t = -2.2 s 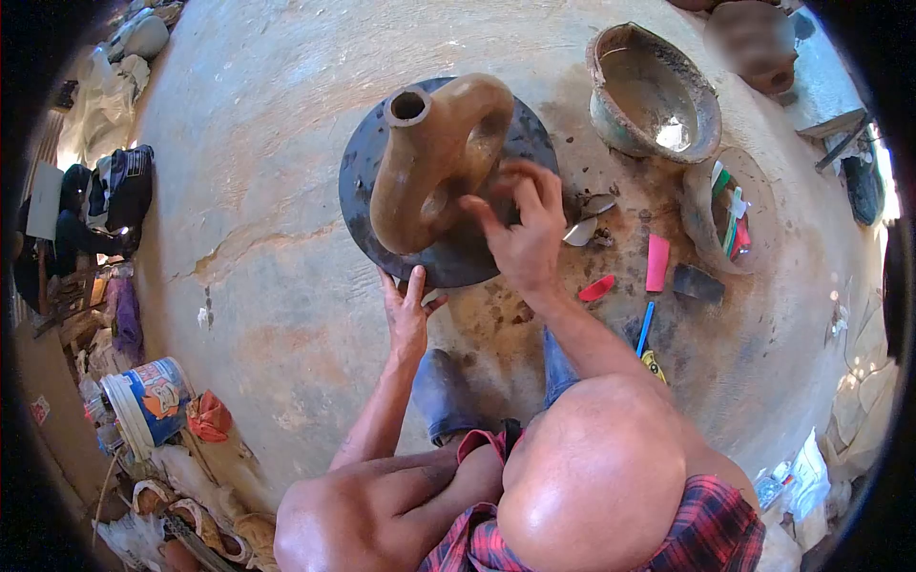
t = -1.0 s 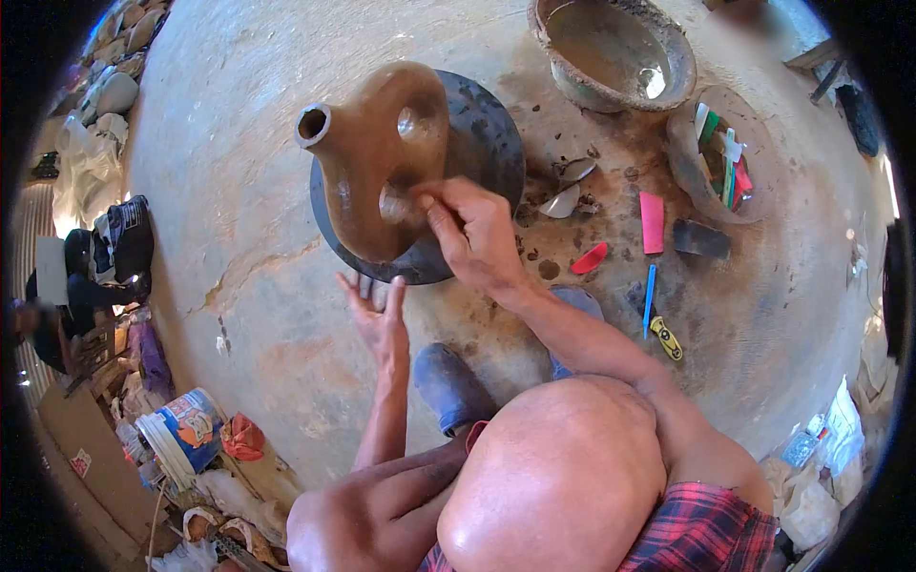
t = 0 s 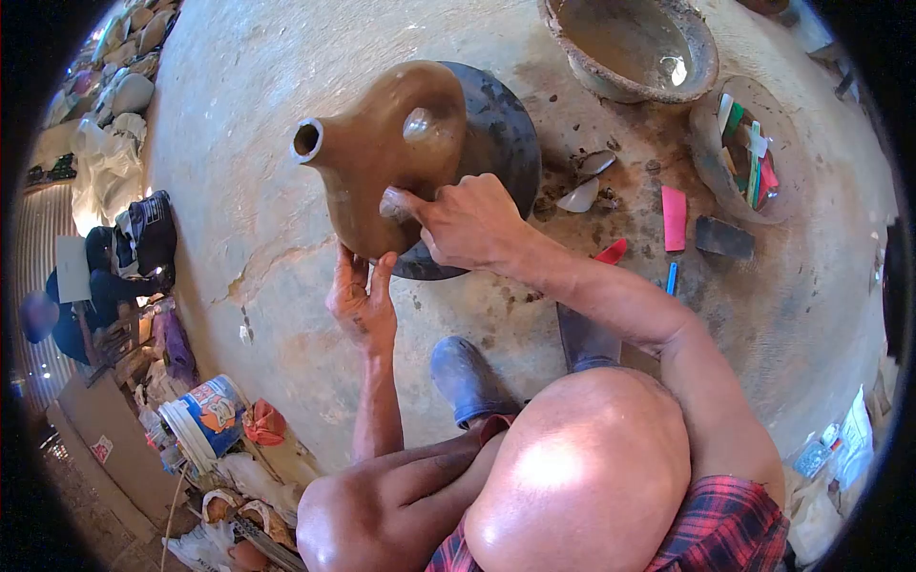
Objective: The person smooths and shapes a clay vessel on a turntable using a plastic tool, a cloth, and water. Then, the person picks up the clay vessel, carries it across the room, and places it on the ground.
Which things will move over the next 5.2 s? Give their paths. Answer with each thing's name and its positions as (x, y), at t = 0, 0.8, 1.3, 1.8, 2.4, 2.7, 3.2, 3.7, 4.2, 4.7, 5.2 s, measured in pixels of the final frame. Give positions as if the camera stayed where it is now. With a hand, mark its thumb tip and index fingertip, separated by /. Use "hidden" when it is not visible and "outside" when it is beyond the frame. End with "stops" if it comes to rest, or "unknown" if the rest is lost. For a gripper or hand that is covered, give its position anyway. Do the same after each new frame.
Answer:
left hand: (387, 257)/(346, 229) (388, 256)/(344, 228) (391, 257)/(332, 227) (387, 259)/(326, 229) (390, 252)/(340, 222) (391, 251)/(342, 220) (395, 252)/(345, 221) (407, 251)/(358, 226) (414, 250)/(361, 226) (408, 250)/(356, 226) (358, 242)/(342, 236)
right hand: (431, 230)/(400, 193) (415, 247)/(379, 214) (552, 59)/(582, 83) (627, 14)/outside (436, 238)/(395, 202) (420, 258)/(379, 206) (425, 239)/(410, 220) (401, 186)/(435, 173) (419, 207)/(467, 216) (421, 194)/(465, 194) (437, 243)/(412, 203)

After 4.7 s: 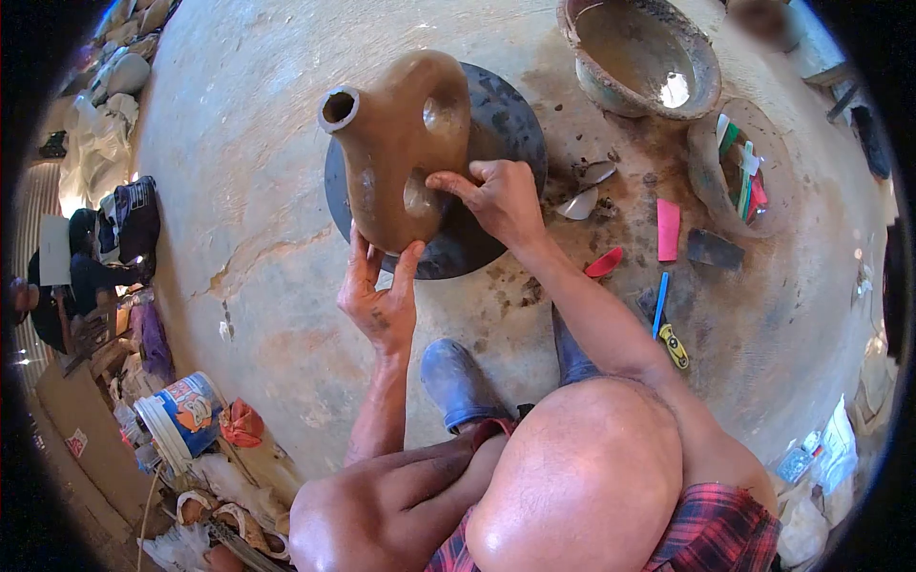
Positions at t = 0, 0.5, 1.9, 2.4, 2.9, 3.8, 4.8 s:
brown clay vessel with two holes and a spout: (405, 149) (407, 150) (389, 127) (378, 132) (366, 131) (406, 101) (400, 73)
left hand: (415, 245)/(361, 217) (355, 238)/(337, 231) (371, 233)/(375, 231) (400, 250)/(397, 249) (351, 230)/(291, 184) (352, 177)/(316, 149) (349, 167)/(323, 140)
right hand: (432, 189)/(473, 193) (443, 241)/(422, 197) (382, 189)/(402, 132) (399, 180)/(413, 127) (403, 155)/(389, 119) (410, 139)/(396, 129) (401, 155)/(387, 118)

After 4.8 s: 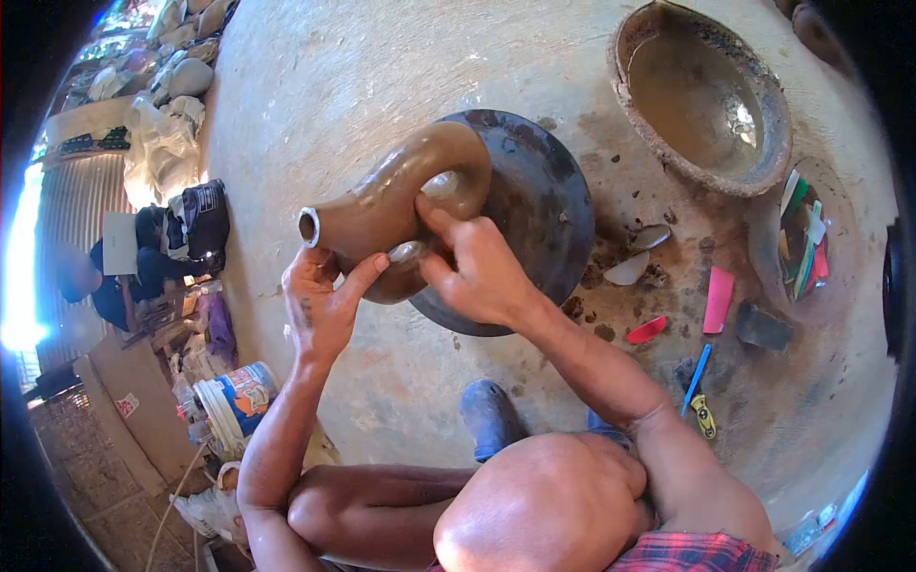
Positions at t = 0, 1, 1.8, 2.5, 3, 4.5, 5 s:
left hand: (381, 259)/(358, 226) (379, 261)/(351, 216) (363, 295)/(344, 234) (376, 286)/(351, 243) stops
right hand: (428, 251)/(418, 204) (504, 193)/(436, 176) (424, 294)/(422, 261) (406, 307)/(396, 256) (391, 287)/(384, 261) (403, 311)/(394, 271) (411, 298)/(408, 275)

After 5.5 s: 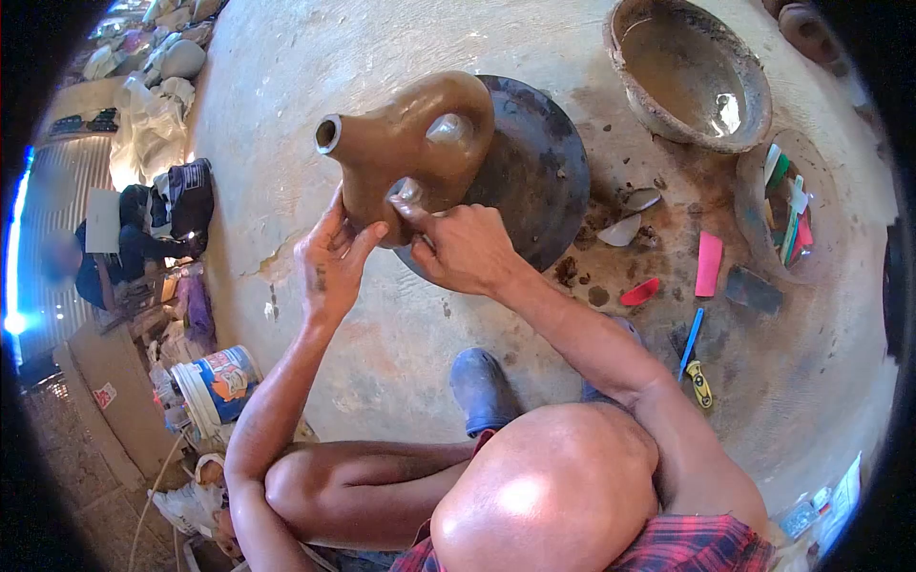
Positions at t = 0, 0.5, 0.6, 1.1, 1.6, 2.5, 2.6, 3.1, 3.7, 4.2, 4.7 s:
brown clay vessel with two holes and a spout: (414, 152) (419, 152) (421, 150) (432, 151) stops
right hand: (422, 242)/(406, 200) (428, 198)/(433, 190) (449, 195)/(414, 184) (464, 207)/(414, 189) (458, 235)/(420, 190) (417, 263)/(404, 219) (435, 220)/(445, 197) (428, 191)/(457, 187) (413, 191)/(455, 191) (402, 188)/(447, 179) (443, 201)/(470, 201)

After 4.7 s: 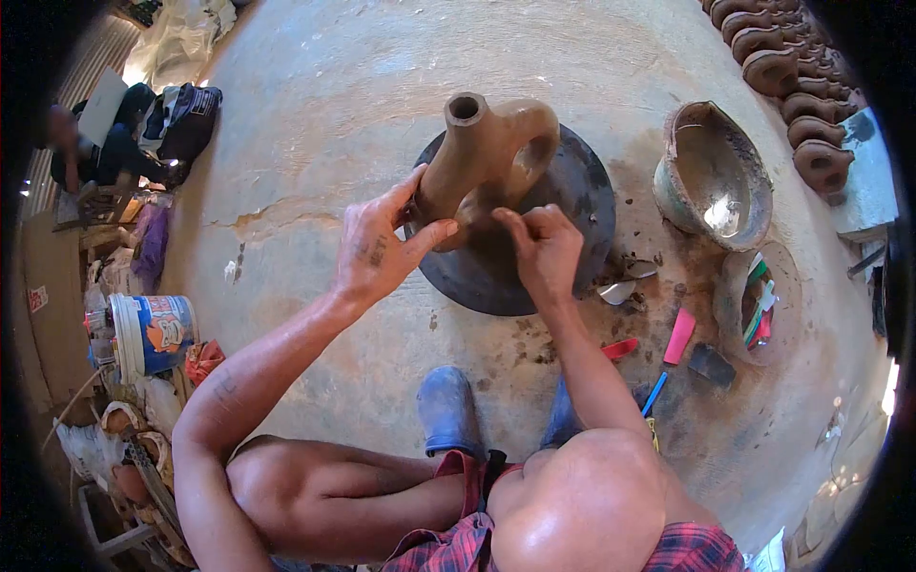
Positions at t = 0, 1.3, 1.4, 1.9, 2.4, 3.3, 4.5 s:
left hand: (451, 227)/(427, 168) (446, 222)/(426, 160) (443, 228)/(420, 157) (421, 278)/(410, 270) (419, 245)/(416, 246) (409, 217)/(416, 214) (412, 217)/(419, 214)
right hand: (499, 215)/(518, 225) (540, 151)/(578, 111) (547, 157)/(585, 127) (717, 188)/(715, 183) (531, 172)/(580, 145) (559, 159)/(603, 95) (564, 158)/(560, 108)

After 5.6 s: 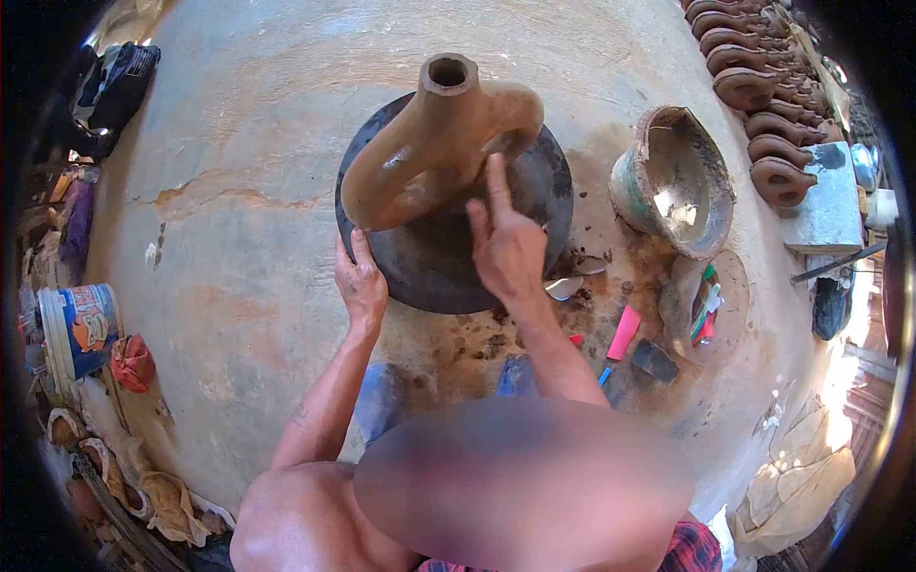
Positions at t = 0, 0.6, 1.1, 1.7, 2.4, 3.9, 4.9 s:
brown clay vessel with two holes and a spout: (441, 150) (435, 157) (435, 157) (435, 157) (435, 157) (441, 169) (488, 164)
flat pink plastic scraper: (624, 333) (624, 333) (624, 333) (624, 333) (624, 333) (506, 126) (561, 114)
left hand: (356, 229)/(355, 222) (357, 228)/(346, 223) (374, 253)/(348, 247) (372, 273)/(349, 256) (335, 262)/(331, 252) (345, 192)/(358, 196) (406, 298)/(406, 292)
right hand: (475, 206)/(501, 155) (436, 193)/(469, 192) (402, 217)/(437, 227) (556, 169)/(551, 168) (625, 354)/(636, 345) (530, 170)/(463, 95) (566, 154)/(530, 86)

